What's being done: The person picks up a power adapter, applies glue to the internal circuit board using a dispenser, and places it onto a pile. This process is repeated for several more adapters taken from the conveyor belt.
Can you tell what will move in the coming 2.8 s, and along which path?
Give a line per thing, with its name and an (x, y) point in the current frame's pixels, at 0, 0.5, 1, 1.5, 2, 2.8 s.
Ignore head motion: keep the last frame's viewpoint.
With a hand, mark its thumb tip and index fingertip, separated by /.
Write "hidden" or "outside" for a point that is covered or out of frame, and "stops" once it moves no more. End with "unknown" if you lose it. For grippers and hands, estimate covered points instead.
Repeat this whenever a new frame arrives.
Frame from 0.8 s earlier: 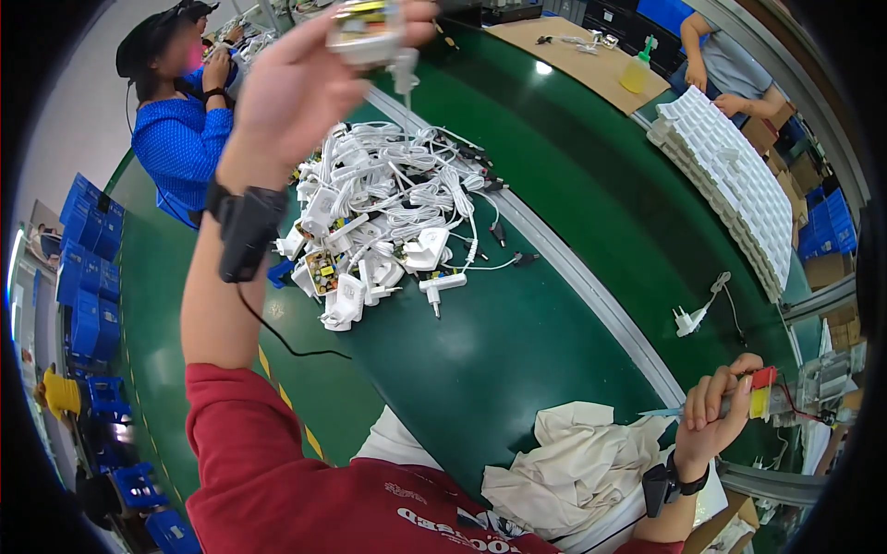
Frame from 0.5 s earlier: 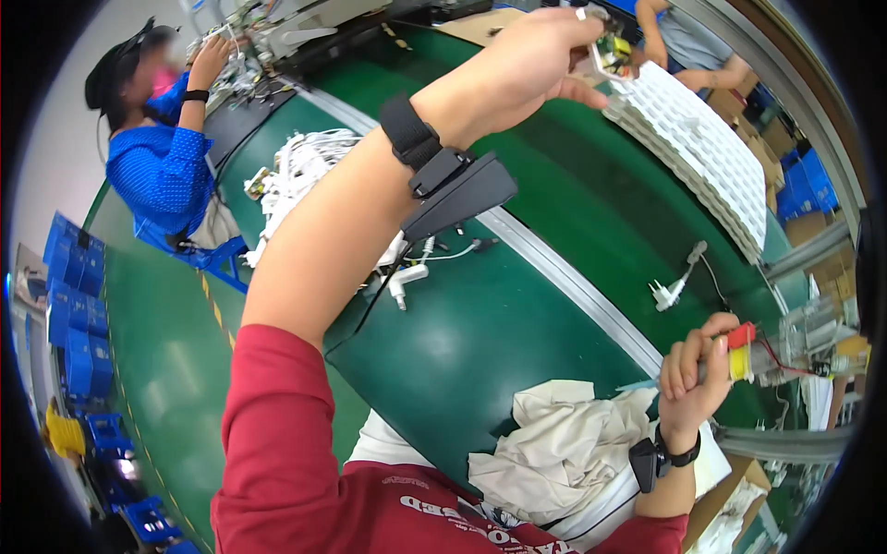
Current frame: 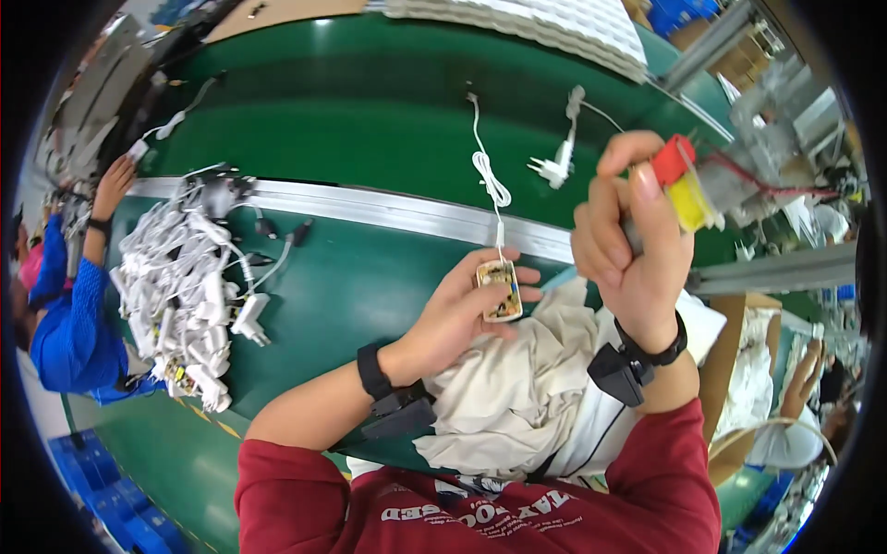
open white power adapter with cable: (499, 291) (519, 320) (513, 315) (499, 296) (515, 299) (518, 295)
glue dispenser with blue nozzle and red switch: (679, 205) (669, 210) (666, 202) (654, 231) (649, 238) (655, 219)
left hand: (502, 278)/(515, 256) (526, 331)/(544, 285) (521, 324)/(539, 280) (501, 297)/(521, 258) (503, 288)/(536, 259) (513, 275)/(541, 252)
right hand: (643, 164)/(610, 167) (632, 158)/(615, 189) (637, 155)/(603, 168) (632, 185)/(602, 206) (628, 206)/(600, 212) (647, 200)/(587, 171)

